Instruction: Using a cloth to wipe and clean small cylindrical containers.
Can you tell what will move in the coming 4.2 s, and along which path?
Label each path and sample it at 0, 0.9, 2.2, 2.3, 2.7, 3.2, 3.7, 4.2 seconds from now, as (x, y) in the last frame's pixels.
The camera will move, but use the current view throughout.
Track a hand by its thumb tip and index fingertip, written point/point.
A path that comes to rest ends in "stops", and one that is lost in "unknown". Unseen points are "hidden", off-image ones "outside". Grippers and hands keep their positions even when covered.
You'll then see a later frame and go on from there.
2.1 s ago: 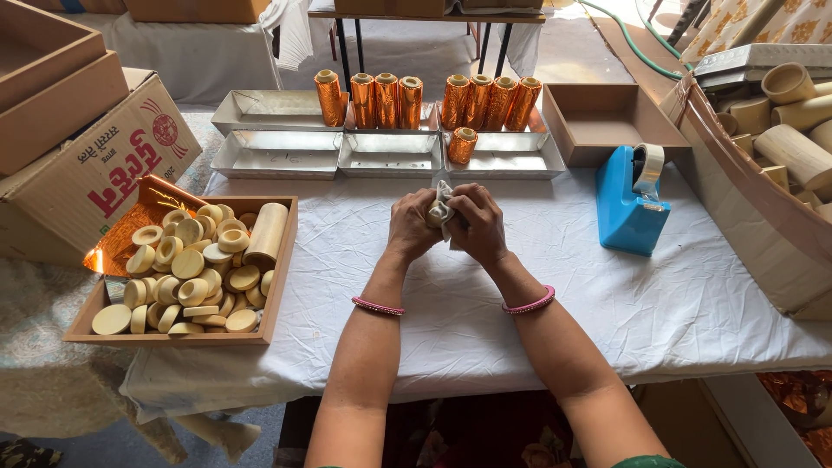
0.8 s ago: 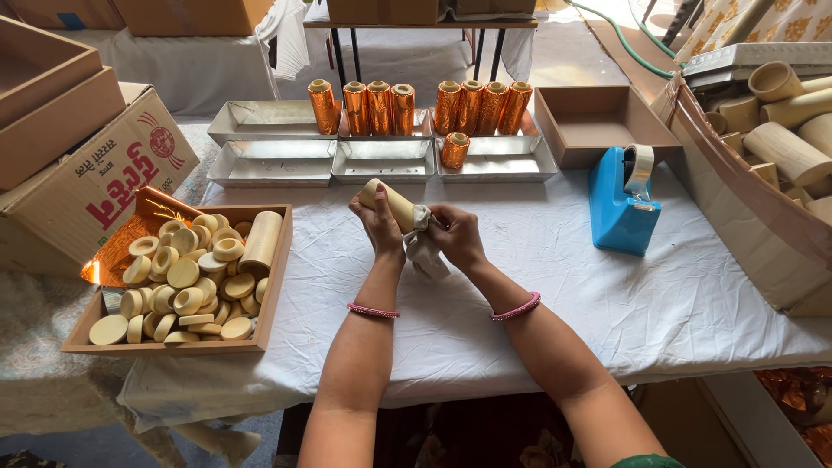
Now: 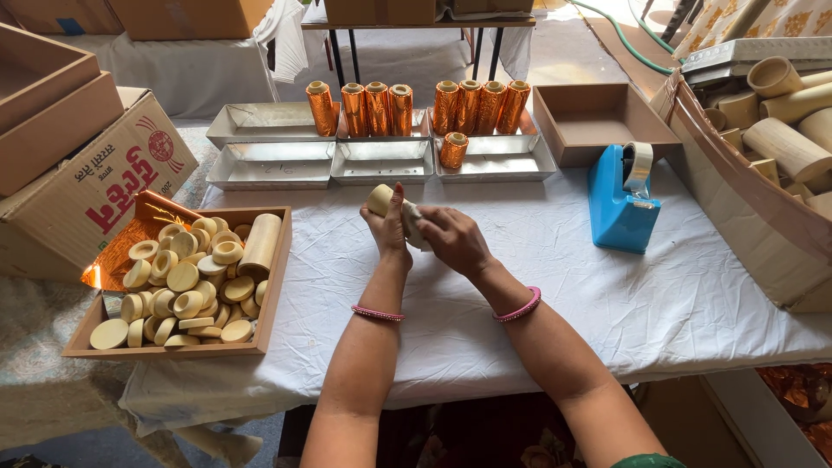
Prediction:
pale bamboo cylindrical container: (390, 207) (392, 206) (403, 204) (400, 203) (433, 218) (435, 210) (444, 220) (423, 204)
small off-white cloth: (415, 225) (415, 221) (433, 227) (430, 238) (439, 209) (455, 217) (455, 198) (450, 222)
left hand: (399, 191)/(376, 197) (393, 191)/(385, 195) (400, 193)/(391, 190) (396, 193)/(387, 185) (448, 214)/(437, 192) (443, 213)/(429, 190) (450, 202)/(436, 177) (447, 205)/(400, 186)
right hand: (418, 229)/(418, 217) (423, 225)/(420, 215) (435, 217)/(426, 199) (435, 222)/(425, 206) (441, 200)/(439, 180) (465, 190)/(432, 188) (463, 191)/(461, 172) (453, 196)/(450, 193)

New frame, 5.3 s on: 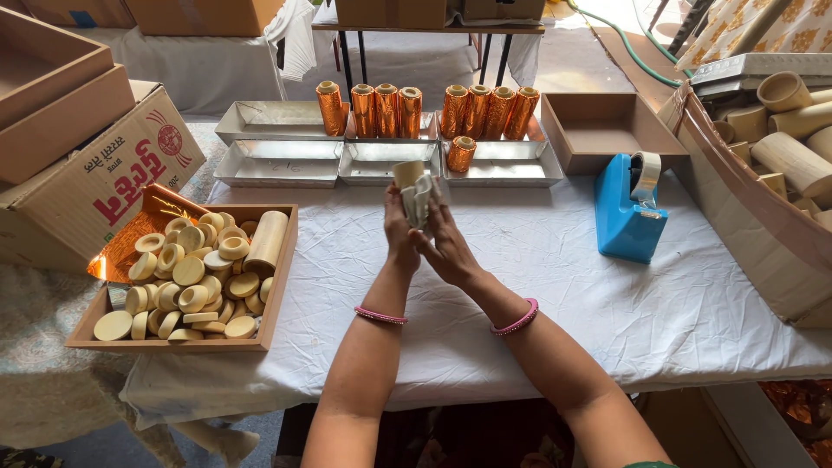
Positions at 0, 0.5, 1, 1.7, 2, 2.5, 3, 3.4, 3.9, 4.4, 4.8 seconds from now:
pale bamboo cylindrical container: (411, 186) (428, 191) (450, 212) (454, 212) (429, 198) (458, 224) (482, 223) (479, 222) (448, 222) (420, 200) (445, 206)
small off-white cloth: (421, 202) (441, 191) (482, 186) (483, 172) (416, 206) (494, 191) (504, 195) (506, 187) (465, 182) (437, 240) (481, 176)
left hand: (391, 192)/(410, 181) (414, 189)/(429, 182) (428, 191)/(448, 188) (445, 199)/(449, 184) (402, 196)/(420, 187) (459, 210)/(457, 199) (488, 244)/(475, 203) (470, 221)/(474, 196) (442, 201)/(436, 183) (417, 192)/(393, 170) (463, 221)/(436, 190)
right hand: (416, 234)/(431, 187) (433, 226)/(458, 175) (482, 189)/(478, 171) (461, 212)/(480, 166) (407, 256)/(402, 208) (511, 183)/(498, 191) (503, 174)/(500, 194) (512, 178)/(505, 186) (439, 213)/(435, 181) (436, 206)/(428, 193) (467, 189)/(472, 168)

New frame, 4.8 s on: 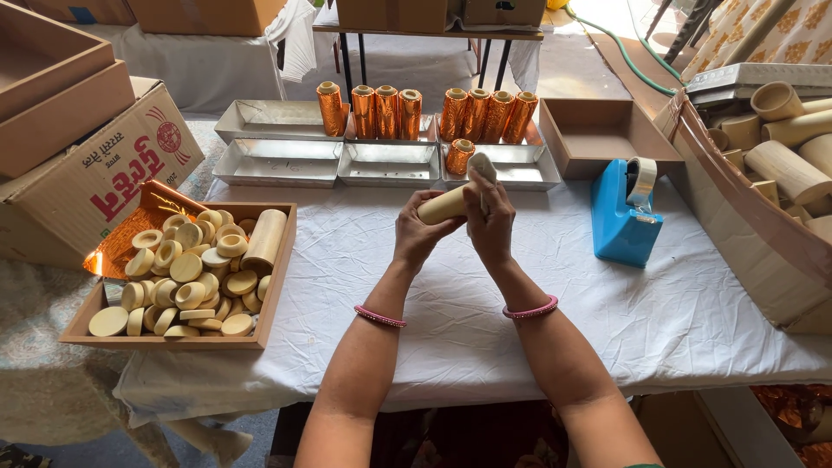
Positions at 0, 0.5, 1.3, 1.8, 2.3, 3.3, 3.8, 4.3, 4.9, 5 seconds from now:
pale bamboo cylindrical container: (446, 205) (441, 218) (429, 204) (442, 217) (405, 223) (423, 212) (435, 216) (442, 223) (431, 224) (413, 216)
small off-white cloth: (482, 175) (455, 192) (455, 189) (456, 189) (421, 198) (445, 193) (460, 187) (472, 181) (457, 189) (424, 200)
left hand: (464, 220)/(438, 189) (447, 228)/(435, 206) (439, 213)/(425, 190) (449, 219)/(441, 195) (396, 194)/(409, 184) (417, 197)/(420, 189) (427, 196)/(432, 194) (435, 198)/(442, 198) (423, 198)/(436, 193) (396, 195)/(422, 188)
right hand: (468, 188)/(474, 168) (448, 210)/(445, 191) (435, 222)/(442, 184) (451, 216)/(448, 184) (402, 255)/(404, 201) (431, 231)/(443, 182) (439, 221)/(460, 172) (446, 216)/(467, 168) (430, 234)/(450, 178) (406, 260)/(413, 199)

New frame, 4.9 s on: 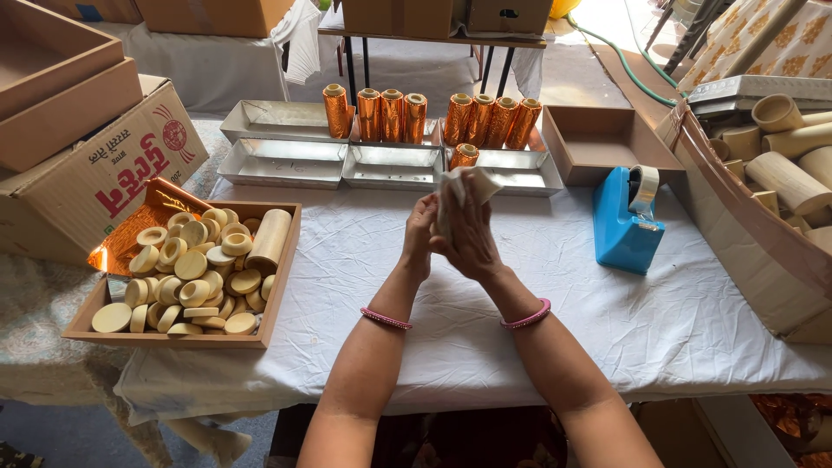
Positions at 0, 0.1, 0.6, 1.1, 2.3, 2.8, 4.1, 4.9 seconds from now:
pale bamboo cylindrical container: (438, 226) (420, 217) (431, 220) (442, 213) (412, 210) (432, 206) (412, 205) (414, 207)
small off-white cloth: (467, 191) (433, 202) (455, 198) (456, 216) (436, 215) (456, 211) (444, 206) (451, 204)
left hand: (431, 199)/(443, 195) (404, 196)/(430, 190) (425, 199)/(435, 199) (428, 198)/(430, 189) (415, 196)/(409, 197) (447, 214)/(433, 187) (434, 203)/(424, 187) (431, 207)/(428, 191)
right hand: (438, 235)/(459, 181) (414, 261)/(423, 201) (434, 234)/(455, 183) (443, 213)/(458, 185) (441, 225)/(438, 204) (451, 215)/(444, 187) (433, 227)/(426, 210) (438, 223)/(431, 205)

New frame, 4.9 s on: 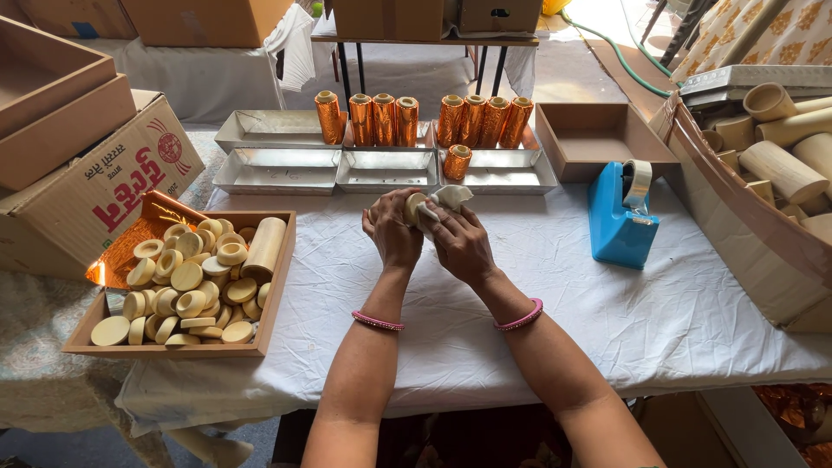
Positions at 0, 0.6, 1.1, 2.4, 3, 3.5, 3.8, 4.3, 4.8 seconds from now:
small off-white cloth: (443, 204) (438, 205) (445, 204) (428, 224) (445, 219) (430, 218) (435, 216) (440, 216) (430, 231)
left hand: (424, 208)/(420, 193) (428, 206)/(421, 193) (428, 211)/(423, 194) (392, 196)/(379, 200) (409, 200)/(390, 194) (410, 197)/(396, 201) (410, 198)/(401, 199) (411, 200)/(399, 196) (413, 199)/(380, 192)
right hand: (432, 224)/(424, 206) (429, 227)/(423, 208) (433, 226)/(429, 209) (425, 240)/(421, 219) (445, 219)/(440, 202) (438, 220)/(431, 207) (442, 219)/(436, 202) (442, 221)/(436, 205) (443, 216)/(435, 210)

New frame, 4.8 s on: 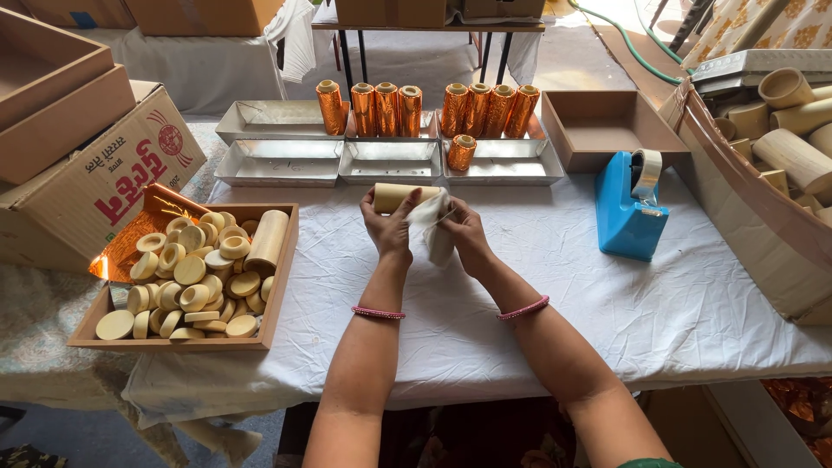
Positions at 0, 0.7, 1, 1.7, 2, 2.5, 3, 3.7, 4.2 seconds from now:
pale bamboo cylindrical container: (404, 199) (427, 208) (409, 205) (435, 206) (431, 208) (424, 208) (430, 212) (423, 211) (419, 206)
small off-white cloth: (432, 225) (436, 236) (438, 220) (453, 233) (455, 190) (443, 196) (451, 198) (443, 201) (450, 197)
left hand: (414, 192)/(381, 186) (427, 194)/(417, 181) (380, 189)/(379, 184) (449, 219)/(437, 180) (446, 216)/(432, 188) (446, 211)/(432, 191) (450, 216)/(438, 198) (436, 208)/(429, 192) (435, 209)/(425, 192)
right hand: (445, 209)/(437, 203) (425, 233)/(435, 182) (411, 239)/(425, 192) (454, 198)/(448, 183) (436, 212)/(427, 196) (429, 218)/(422, 204) (434, 215)/(431, 198) (428, 220)/(425, 205) (428, 219)/(426, 204)

